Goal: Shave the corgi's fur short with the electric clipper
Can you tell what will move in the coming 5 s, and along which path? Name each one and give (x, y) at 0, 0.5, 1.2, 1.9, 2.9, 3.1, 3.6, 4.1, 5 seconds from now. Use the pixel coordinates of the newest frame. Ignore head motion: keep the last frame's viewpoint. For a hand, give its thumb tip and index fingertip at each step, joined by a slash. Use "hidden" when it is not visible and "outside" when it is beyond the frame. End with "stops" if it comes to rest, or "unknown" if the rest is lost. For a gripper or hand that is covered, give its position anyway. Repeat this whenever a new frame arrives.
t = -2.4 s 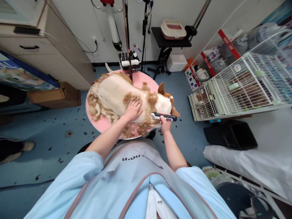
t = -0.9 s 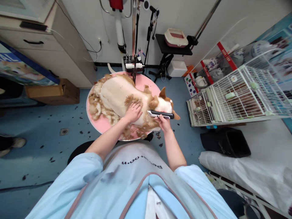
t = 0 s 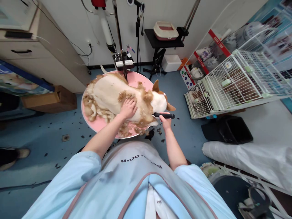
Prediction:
black and white electric clipper: (164, 116) (162, 117) (152, 125) (160, 121) (159, 118) (150, 120) (152, 120) (155, 112) (158, 125)
left hand: (137, 107)/(137, 102) (136, 107)/(137, 101) (136, 107)/(136, 101) (137, 106)/(136, 101) (137, 106)/(137, 101) (136, 106)/(137, 101) (136, 107)/(137, 102) (136, 107)/(137, 102) (150, 116)/(148, 105)
right hand: (160, 115)/(163, 114) (159, 117)/(161, 115) (149, 125)/(152, 123) (157, 121)/(159, 120) (156, 117)/(157, 117) (147, 118)/(150, 118) (151, 117)/(151, 117) (151, 110)/(153, 111) (154, 124)/(157, 122)

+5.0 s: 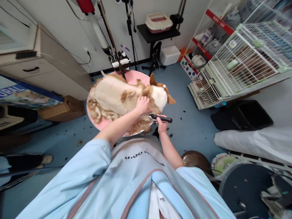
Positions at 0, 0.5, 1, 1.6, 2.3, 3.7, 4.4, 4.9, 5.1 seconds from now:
black and white electric clipper: (161, 119) (161, 116) (155, 118) (159, 116) (160, 117) (148, 122) (145, 126) (141, 124) (139, 123)
left hand: (152, 110)/(148, 100) (151, 107)/(148, 98) (152, 106)/(148, 97) (152, 105)/(147, 96) (152, 102)/(146, 96) (152, 100)/(146, 94) (152, 99)/(146, 94) stops
right hand: (157, 117)/(159, 116) (157, 116)/(160, 115) (151, 119)/(153, 116) (155, 116)/(156, 114) (156, 118)/(158, 115) (145, 122)/(148, 120) (142, 126)/(145, 124) (138, 126)/(141, 122) (137, 124)/(140, 121)

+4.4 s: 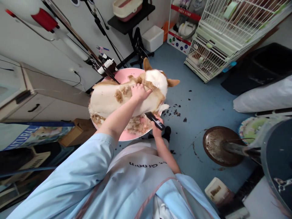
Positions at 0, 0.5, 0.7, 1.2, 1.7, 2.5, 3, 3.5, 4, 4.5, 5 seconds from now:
black and white electric clipper: (155, 120) (150, 120) (147, 119) (155, 121) (177, 108) (159, 78) (149, 61) (167, 70) (168, 87) (163, 81) (167, 87)
left hand: (151, 89)/(143, 86) (150, 88)/(142, 85) (150, 88)/(142, 85) (146, 96)/(141, 86) (81, 121)/(81, 119) (174, 86)/(172, 83) (161, 83)/(150, 92) (161, 90)/(150, 104) (164, 98)/(154, 110) (165, 96)/(155, 108) (163, 97)/(152, 106)
right hand: (152, 121)/(154, 118) (147, 123)/(149, 118) (145, 122)/(147, 117) (153, 119)/(154, 119) (175, 106)/(175, 105) unknown

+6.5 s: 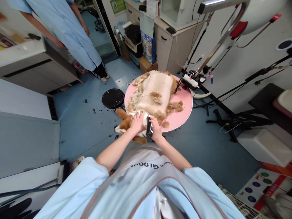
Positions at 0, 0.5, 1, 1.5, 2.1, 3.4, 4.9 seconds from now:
black and white electric clipper: (150, 127) (157, 120) (158, 125) (154, 131) (143, 131) (139, 128) (141, 135)
left hand: (145, 125)/(141, 111) (146, 128)/(140, 112) (148, 127)/(140, 111) (147, 124)/(140, 109) (142, 127)/(135, 120) (136, 126)/(133, 121) (140, 130)/(135, 123)
right hand: (148, 126)/(148, 120) (158, 120)/(156, 115) (154, 126)/(157, 121) (151, 130)/(154, 125) (142, 130)/(140, 124) (141, 128)/(137, 124) (139, 135)/(139, 129)

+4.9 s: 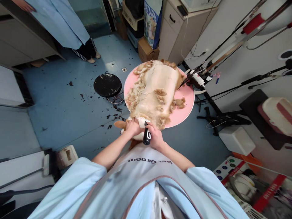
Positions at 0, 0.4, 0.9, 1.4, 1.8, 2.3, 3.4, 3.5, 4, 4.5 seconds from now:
black and white electric clipper: (147, 133) (149, 127) (153, 124) (141, 132) (139, 125) (141, 133) (146, 134) (146, 133) (156, 131) (149, 134)
left hand: (143, 127)/(137, 119) (145, 127)/(137, 118) (146, 129)/(136, 118) (136, 124)/(136, 119) (141, 126)/(137, 119) (136, 124)/(136, 120) (143, 128)/(136, 120) (143, 128)/(136, 120) (145, 131)/(136, 121) (145, 131)/(136, 121)
right hand: (145, 134)/(145, 127) (148, 128)/(146, 123) (150, 127)/(149, 120) (141, 135)/(137, 127) (141, 125)/(137, 120) (142, 136)/(138, 127) (145, 137)/(143, 129) (145, 135)/(143, 128) (151, 132)/(151, 126) (148, 134)/(147, 128)

